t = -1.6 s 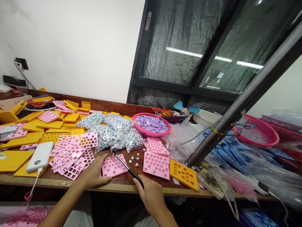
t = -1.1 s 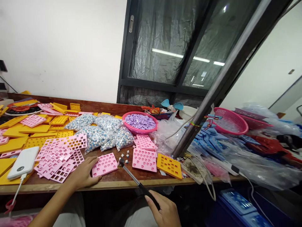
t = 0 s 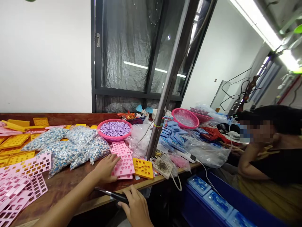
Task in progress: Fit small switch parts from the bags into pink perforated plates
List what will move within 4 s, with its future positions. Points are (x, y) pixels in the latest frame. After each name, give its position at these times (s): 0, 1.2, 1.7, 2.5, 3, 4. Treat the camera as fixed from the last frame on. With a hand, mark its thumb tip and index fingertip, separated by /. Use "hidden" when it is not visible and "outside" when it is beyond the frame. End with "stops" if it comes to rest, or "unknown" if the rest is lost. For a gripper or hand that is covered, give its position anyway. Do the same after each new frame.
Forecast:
small hammer with black grip: (112, 195) (147, 169) (140, 163) stops
pink perforated plate: (124, 165) (121, 170) stops
pink perforated plate: hidden (67, 194) (73, 190) (74, 188) (74, 188) (73, 190)
left hand: (116, 177)/(120, 158) (58, 206)/(61, 183) (62, 202)/(66, 181) (92, 169)/(95, 169) (59, 177)/(63, 175) (60, 180)/(61, 183)
right hand: (122, 202)/(122, 194) (153, 180)/(154, 177) (144, 169)/(146, 166) (98, 171)/(98, 172) (77, 175)/(74, 175) (63, 180)/(59, 180)

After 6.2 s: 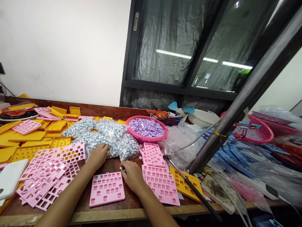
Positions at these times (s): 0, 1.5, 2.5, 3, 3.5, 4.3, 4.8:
pink perforated plate: (108, 189) (110, 185) (107, 184) (112, 183) (112, 182) (115, 181) (115, 188)
left hand: (108, 153)/(109, 151) (97, 177)/(102, 179) (101, 178)/(100, 176) (101, 177)/(102, 178) (99, 176)/(102, 176) (107, 181)/(105, 181) (106, 155)/(105, 156)
right hand: (123, 169)/(121, 167) (111, 174)/(107, 170) (109, 177)/(105, 172) (127, 167)/(122, 163) (122, 163)/(117, 162) (115, 169)/(111, 168) (114, 173)/(111, 172)

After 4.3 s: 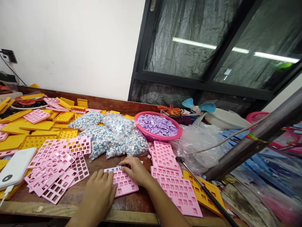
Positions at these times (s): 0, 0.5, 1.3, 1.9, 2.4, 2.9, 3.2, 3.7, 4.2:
pink perforated plate: (121, 180) (122, 188) (112, 185) stops
clear bag of blue-white switches: (100, 140) (100, 140) (98, 135) (105, 140) (109, 141) (107, 140) stops
left hand: (113, 179)/(111, 179) (113, 151)/(112, 152) (108, 144)/(107, 141) (100, 137)/(101, 140) (109, 146)/(107, 146) (110, 146)/(109, 148) (110, 144)/(108, 147) (107, 142)/(105, 145) (105, 140)/(103, 144)
right hand: (122, 167)/(117, 166) (121, 171)/(117, 170) (115, 184)/(115, 170) (109, 150)/(115, 141) (119, 146)/(121, 147) (107, 150)/(109, 152) (111, 147)/(110, 153) (108, 151)/(112, 161) (106, 157)/(110, 164)

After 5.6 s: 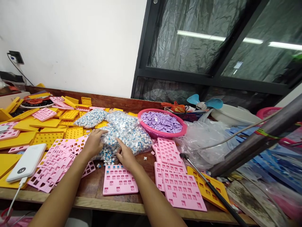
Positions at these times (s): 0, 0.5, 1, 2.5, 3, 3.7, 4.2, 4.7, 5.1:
clear bag of blue-white switches: (109, 144) (108, 143) (104, 141) stops
left hand: (100, 141)/(108, 133) (102, 137)/(104, 130) (98, 157)/(99, 156) (112, 172)/(113, 170) (112, 170)/(115, 173) (110, 170)/(112, 172) (112, 177)/(113, 175) (101, 172)/(105, 166) (100, 160)/(102, 162)
right hand: (118, 154)/(115, 138) (120, 153)/(115, 140) (147, 157)/(145, 155) (128, 168)/(126, 169) (128, 168)/(126, 168) (125, 166)/(124, 168) (123, 183)/(123, 167) (110, 161)/(111, 160) (116, 160)/(114, 159)

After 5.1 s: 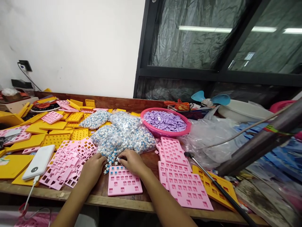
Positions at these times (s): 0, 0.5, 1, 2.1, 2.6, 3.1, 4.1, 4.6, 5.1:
left hand: (104, 160)/(106, 162) (105, 164)/(106, 165) (113, 179)/(112, 179) (114, 174)/(116, 177) (115, 178)/(115, 180) (120, 192)/(118, 180) (104, 176)/(106, 170) (105, 177)/(107, 175) (116, 184)/(116, 186)
right hand: (120, 160)/(118, 159) (121, 159)/(121, 159) (119, 163)/(119, 164) (123, 161)/(118, 161) (124, 162)/(122, 160) (136, 171)/(134, 169) (128, 162)/(128, 162) (130, 164)/(125, 158) (121, 177)/(119, 178)

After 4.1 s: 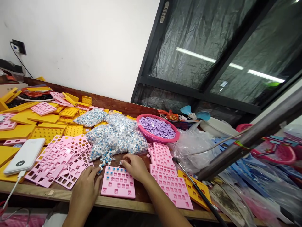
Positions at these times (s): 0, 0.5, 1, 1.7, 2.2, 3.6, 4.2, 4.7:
left hand: (98, 175)/(100, 169) (101, 175)/(103, 174) (111, 183)/(110, 185) (112, 183)/(112, 184) (110, 181)/(111, 184) (102, 176)/(107, 173) (110, 187)/(114, 191) (109, 187)/(112, 187)
right hand: (123, 162)/(122, 162) (126, 164)/(121, 158) (115, 177)/(114, 177) (117, 175)/(112, 174) (117, 175)/(113, 178) (109, 164)/(110, 165) (122, 175)/(121, 174) (125, 173)/(121, 172)

